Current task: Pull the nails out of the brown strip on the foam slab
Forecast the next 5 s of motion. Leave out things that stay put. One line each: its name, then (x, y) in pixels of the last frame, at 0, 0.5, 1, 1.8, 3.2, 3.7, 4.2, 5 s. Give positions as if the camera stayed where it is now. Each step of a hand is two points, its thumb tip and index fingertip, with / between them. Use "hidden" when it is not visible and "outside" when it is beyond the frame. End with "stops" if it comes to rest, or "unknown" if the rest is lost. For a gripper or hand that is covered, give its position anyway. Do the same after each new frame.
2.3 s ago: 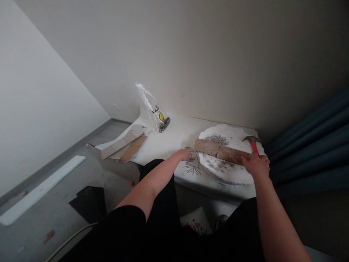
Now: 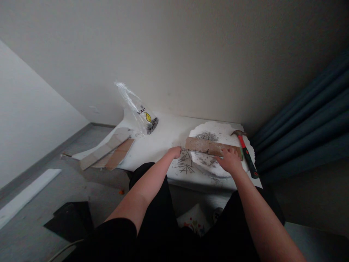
left hand: (178, 156)/(180, 153) (177, 158)/(180, 156) (185, 157)/(185, 153) (183, 159)/(182, 156) (182, 159)/(183, 156) (180, 160)/(182, 156) unknown
right hand: (216, 156)/(222, 151) (216, 158)/(220, 153) (210, 169)/(210, 165) (211, 176)/(214, 173) (213, 178)/(216, 176) (215, 178)/(218, 176) (212, 178)/(216, 177) (213, 180)/(219, 180)

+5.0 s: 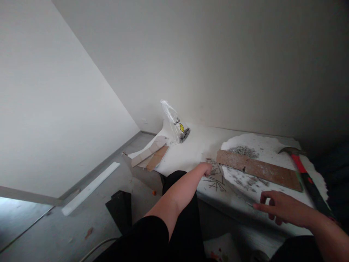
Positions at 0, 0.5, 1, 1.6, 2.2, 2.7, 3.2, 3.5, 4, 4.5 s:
right hand: (252, 206)/(262, 210) (252, 205)/(263, 210) (250, 205)/(262, 210) (238, 206)/(249, 210) (240, 202)/(252, 208) stops

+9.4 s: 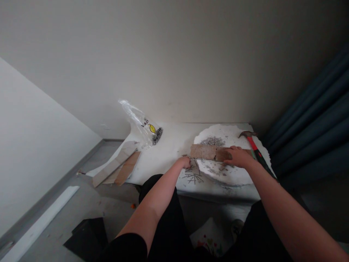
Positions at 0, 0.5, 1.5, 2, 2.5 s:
small metal nail: hidden hidden (214, 145) (210, 145) (207, 148)
left hand: (189, 168)/(188, 167) (188, 168)/(187, 169) (213, 146)/(215, 144) (210, 145)/(212, 143) (207, 151)/(208, 149)
right hand: (225, 160)/(224, 152) (223, 162)/(221, 148) (257, 163)/(261, 163) (256, 159)/(262, 159) (254, 156)/(262, 156)

